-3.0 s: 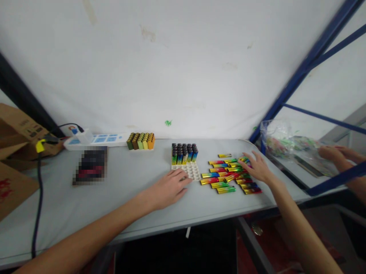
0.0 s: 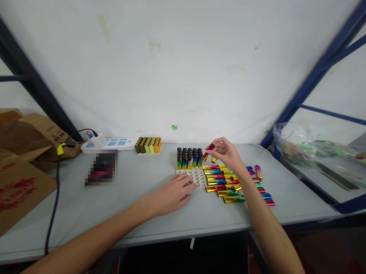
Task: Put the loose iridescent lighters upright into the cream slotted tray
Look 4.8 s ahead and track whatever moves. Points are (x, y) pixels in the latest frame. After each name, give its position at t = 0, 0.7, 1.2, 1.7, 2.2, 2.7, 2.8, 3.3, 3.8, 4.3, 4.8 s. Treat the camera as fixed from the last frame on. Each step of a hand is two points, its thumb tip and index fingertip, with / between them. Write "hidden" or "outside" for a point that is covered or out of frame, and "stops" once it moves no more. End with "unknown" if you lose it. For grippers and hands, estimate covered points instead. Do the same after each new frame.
purple-gold iridescent lighter: (208, 153) (198, 162) stops
gold iridescent lighter: (214, 159) (214, 159) (214, 159) (214, 159) (214, 157) (215, 147) (215, 148) (207, 155) (202, 161) stops
right hand: (207, 153)/(212, 145) (197, 163)/(198, 159) (196, 162)/(197, 160) (210, 151)/(209, 150) (217, 160)/(212, 158) (215, 147)/(217, 141) (214, 148)/(216, 141) (204, 157)/(205, 153) (203, 161)/(204, 156) (201, 163)/(204, 160) (212, 168)/(212, 167)

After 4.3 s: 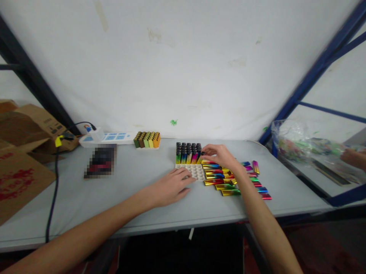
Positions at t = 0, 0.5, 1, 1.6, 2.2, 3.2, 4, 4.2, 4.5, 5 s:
red-gold iridescent lighter: (209, 161) (209, 162) (211, 142) (187, 158) (178, 160) stops
green-gold iridescent lighter: hidden hidden hidden (224, 157) (224, 157) (225, 156) (198, 157) (192, 159) (186, 160) (184, 161)
left hand: (189, 190)/(196, 183) (189, 189)/(196, 182) (190, 186)/(194, 181) (171, 157)/(172, 152) (180, 185)/(180, 146) (180, 185)/(182, 147) stops
right hand: (200, 157)/(202, 155) (210, 163)/(211, 163) (213, 143)/(215, 142) (185, 161)/(186, 153) (181, 161)/(179, 157) (228, 159)/(226, 158) (199, 161)/(198, 154) (193, 162)/(189, 155) (189, 162)/(186, 157) (187, 162)/(182, 158)

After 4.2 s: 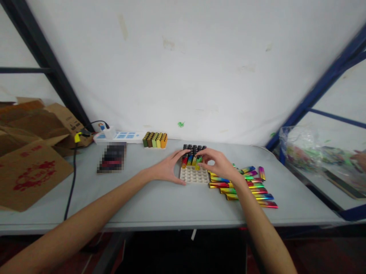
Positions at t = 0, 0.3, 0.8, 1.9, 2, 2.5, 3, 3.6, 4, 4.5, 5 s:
green-gold iridescent lighter: (198, 161) (193, 162) (190, 162) stops
green-gold iridescent lighter: hidden (229, 165) (229, 165) (229, 165) (229, 165) (229, 164) (227, 160) (225, 158) (214, 157) (205, 159) (197, 160)
right hand: (199, 163)/(196, 157) (195, 164)/(192, 158) (193, 163)/(188, 159) (199, 173)/(191, 155) (201, 170)/(194, 155) (228, 171)/(224, 166) (226, 166)/(224, 162) (222, 159)/(221, 161) (210, 161)/(212, 156) (205, 160)/(205, 159) (196, 162)/(203, 161)

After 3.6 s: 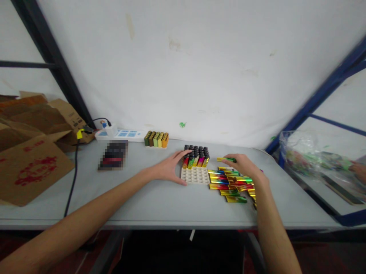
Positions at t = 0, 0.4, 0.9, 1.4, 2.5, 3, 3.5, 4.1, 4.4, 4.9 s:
green-gold iridescent lighter: (226, 160) (215, 158) (206, 160) (199, 161) (196, 163) stops
green-gold iridescent lighter: hidden hidden hidden hidden (230, 169) (230, 169) (228, 169) (225, 168) (224, 161) (223, 161)
right hand: (222, 160)/(221, 162) (211, 162)/(213, 158) (206, 161)/(206, 160) (198, 162)/(204, 162) (194, 160)/(203, 162) (193, 159)/(200, 159) (200, 155)/(203, 157) (226, 171)/(221, 168) (222, 163)/(221, 162) (217, 160)/(219, 159)

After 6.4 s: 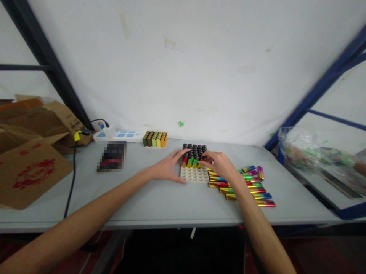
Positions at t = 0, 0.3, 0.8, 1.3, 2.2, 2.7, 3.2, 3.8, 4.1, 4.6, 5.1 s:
blue-gold iridescent lighter: (215, 170) (215, 170) (215, 170) (217, 162) (209, 159) (206, 162) stops
red-gold iridescent lighter: (217, 179) (217, 179) (217, 179) (217, 179) (217, 179) (217, 179) (217, 179) (217, 179) (215, 175) (217, 162) (207, 158)
right hand: (199, 163)/(200, 159) (199, 163)/(200, 159) (219, 167)/(218, 166) (218, 165)/(218, 163) (208, 160)/(209, 159) (202, 160)/(211, 162) (200, 159)/(211, 164) (216, 175)/(215, 167) (218, 180)/(215, 177) (216, 164)/(214, 162) (206, 159)/(206, 155)

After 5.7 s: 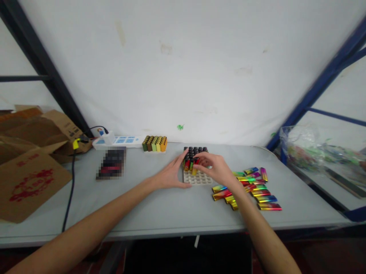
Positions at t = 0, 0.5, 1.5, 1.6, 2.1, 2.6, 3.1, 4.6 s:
red-gold iridescent lighter: (195, 167) (188, 168) (187, 166) (187, 166) (187, 166) (187, 166) (187, 166) hidden
green-gold iridescent lighter: (237, 174) (237, 174) (237, 174) (238, 174) (231, 170) (225, 169) (215, 168) (191, 168)
right hand: (194, 166)/(192, 159) (191, 168)/(187, 164) (242, 179)/(233, 170) (243, 180)/(235, 173) (236, 174)/(231, 170) (229, 172)/(228, 171) (218, 165)/(212, 164) (193, 166)/(190, 163)

